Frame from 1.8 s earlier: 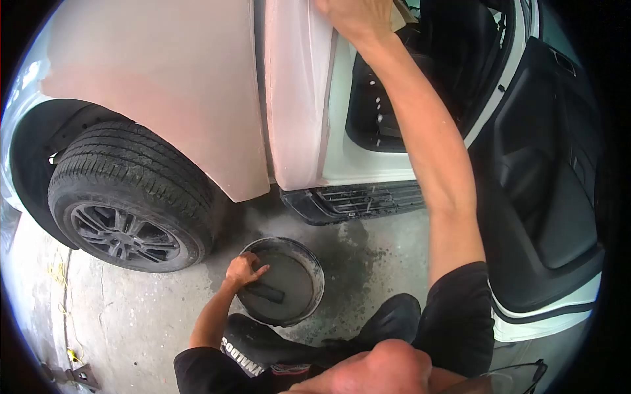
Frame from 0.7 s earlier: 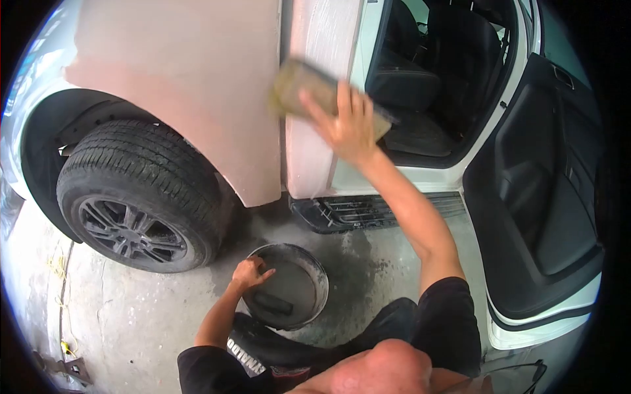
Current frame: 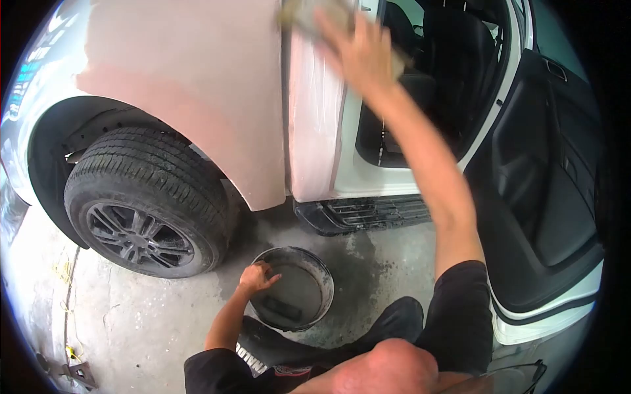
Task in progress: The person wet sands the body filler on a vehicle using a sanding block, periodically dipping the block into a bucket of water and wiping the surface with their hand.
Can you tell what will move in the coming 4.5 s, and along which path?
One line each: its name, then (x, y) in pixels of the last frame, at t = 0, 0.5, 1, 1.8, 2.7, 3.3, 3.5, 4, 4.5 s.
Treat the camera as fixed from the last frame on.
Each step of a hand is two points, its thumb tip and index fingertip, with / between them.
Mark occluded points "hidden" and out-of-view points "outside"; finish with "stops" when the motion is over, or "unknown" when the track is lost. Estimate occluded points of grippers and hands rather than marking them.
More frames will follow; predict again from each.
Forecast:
sanding block wrapped in tan sandpaper: (341, 33) (357, 6) outside (342, 111) (330, 98) (334, 114) (386, 0) outside outside
right hand: (321, 48)/(313, 15) (323, 11)/outside outside (329, 126)/(320, 104) (314, 105)/(305, 84) (317, 123)/(308, 102) outside outside outside

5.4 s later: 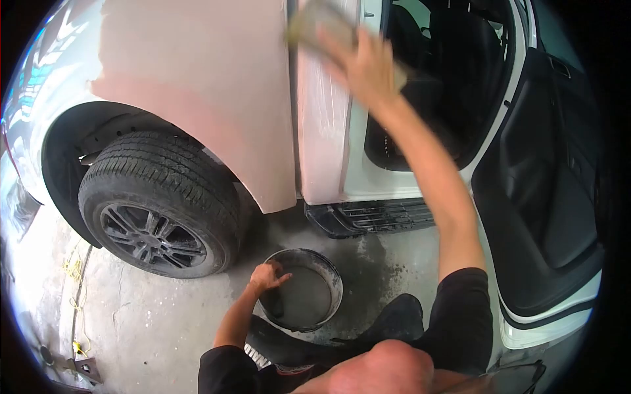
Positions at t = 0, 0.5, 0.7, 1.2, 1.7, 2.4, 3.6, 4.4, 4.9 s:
sanding block wrapped in tan sandpaper: (345, 47) (338, 54) (336, 38) (344, 26) (353, 21) (356, 102) (369, 19) (349, 78) (349, 72)
right hand: (330, 64)/(316, 34) (322, 68)/(312, 37) (317, 46)/(312, 15) (325, 36)/(324, 3) (330, 28)/outside (341, 117)/(330, 96) (316, 5)/outside (336, 91)/(321, 69) (336, 87)/(324, 59)

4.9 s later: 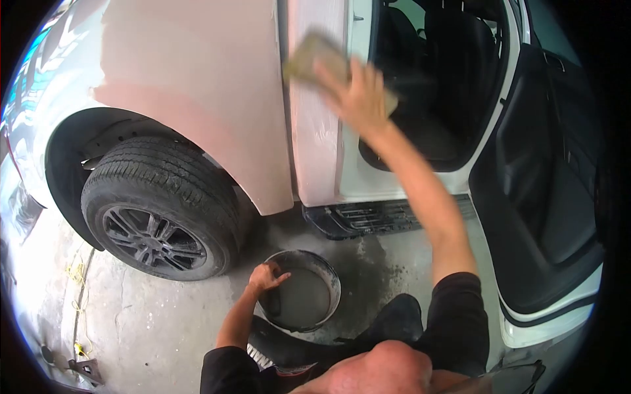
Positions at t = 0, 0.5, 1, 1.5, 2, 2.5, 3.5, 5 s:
sanding block wrapped in tan sandpaper: (338, 75) (335, 69) (335, 56) (332, 93) (337, 94) (337, 112) (343, 66) (339, 279)
left hand: (289, 276)/(278, 272) (289, 276)/(277, 273) (288, 278)/(277, 274) (288, 278)/(276, 275) (289, 277)/(278, 274) (289, 278)/(278, 275) (290, 277)/(277, 274) (321, 142)/(315, 137)
right hand: (327, 91)/(312, 64) (322, 88)/(311, 58) (320, 72)/(310, 41) (319, 101)/(301, 85) (324, 107)/(306, 91) (328, 117)/(307, 111) (333, 83)/(317, 55) (330, 292)/(334, 273)

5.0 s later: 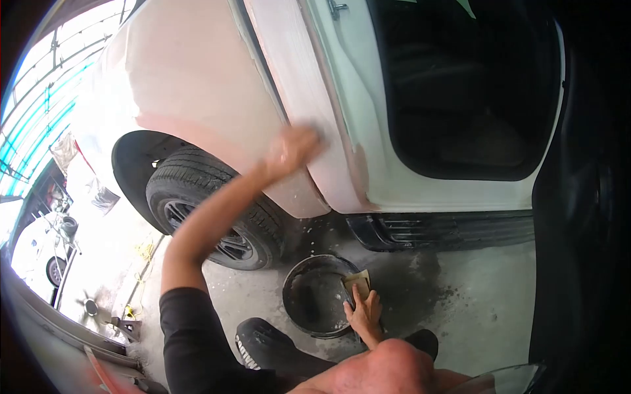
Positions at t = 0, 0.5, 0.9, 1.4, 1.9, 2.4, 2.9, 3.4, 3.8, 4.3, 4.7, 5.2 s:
left hand: (322, 149)/(315, 145) outside (337, 81)/(310, 32) (354, 196)/(347, 149) outside (343, 110)/(317, 68) (335, 264)/(341, 246) (332, 306)/(329, 306) (331, 185)/(324, 182) (349, 182)/(361, 153) (342, 229)/(361, 219) (347, 139)/(331, 93)

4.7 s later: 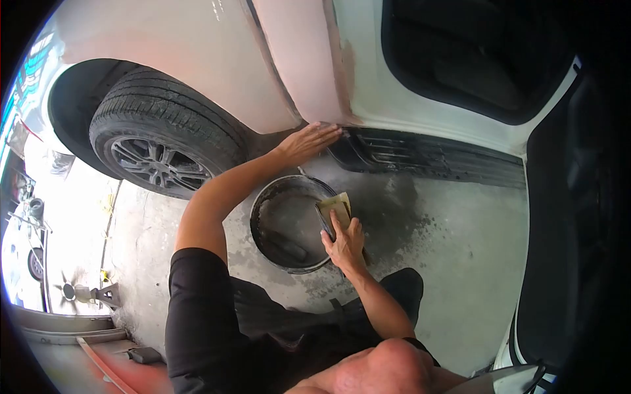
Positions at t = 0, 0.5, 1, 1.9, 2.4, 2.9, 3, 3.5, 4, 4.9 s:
sanding block wrapped in tan sandpaper: (337, 219) (339, 221) (341, 221) (339, 220) (337, 223) (311, 235) (312, 235) (310, 240) (299, 234) (293, 230)
left hand: (316, 146)/(340, 134) (335, 30)/outside unknown
right hand: (324, 234)/(334, 211) (326, 236)/(336, 213) (327, 237)/(338, 213) (325, 236)/(335, 213) (324, 235)/(335, 213) (308, 213)/(319, 207) (313, 207)/(322, 214) (309, 204)/(320, 208) (313, 188)/(311, 204) (435, 138)/(435, 146)

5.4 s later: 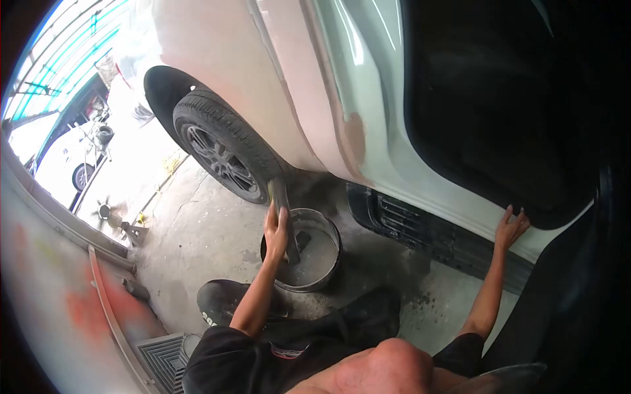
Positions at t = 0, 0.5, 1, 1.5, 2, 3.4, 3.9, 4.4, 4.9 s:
sanding block wrapped in tan sandpaper: (282, 217) (287, 46) (289, 33) (294, 56) (277, 6) (286, 20) (301, 56) (282, 26) outside
left hand: (282, 210)/(277, 199) (310, 40)/(275, 22) (308, 29)/(283, 9) (314, 42)/(288, 18) outside outside (325, 46)/(302, 21) outside outside

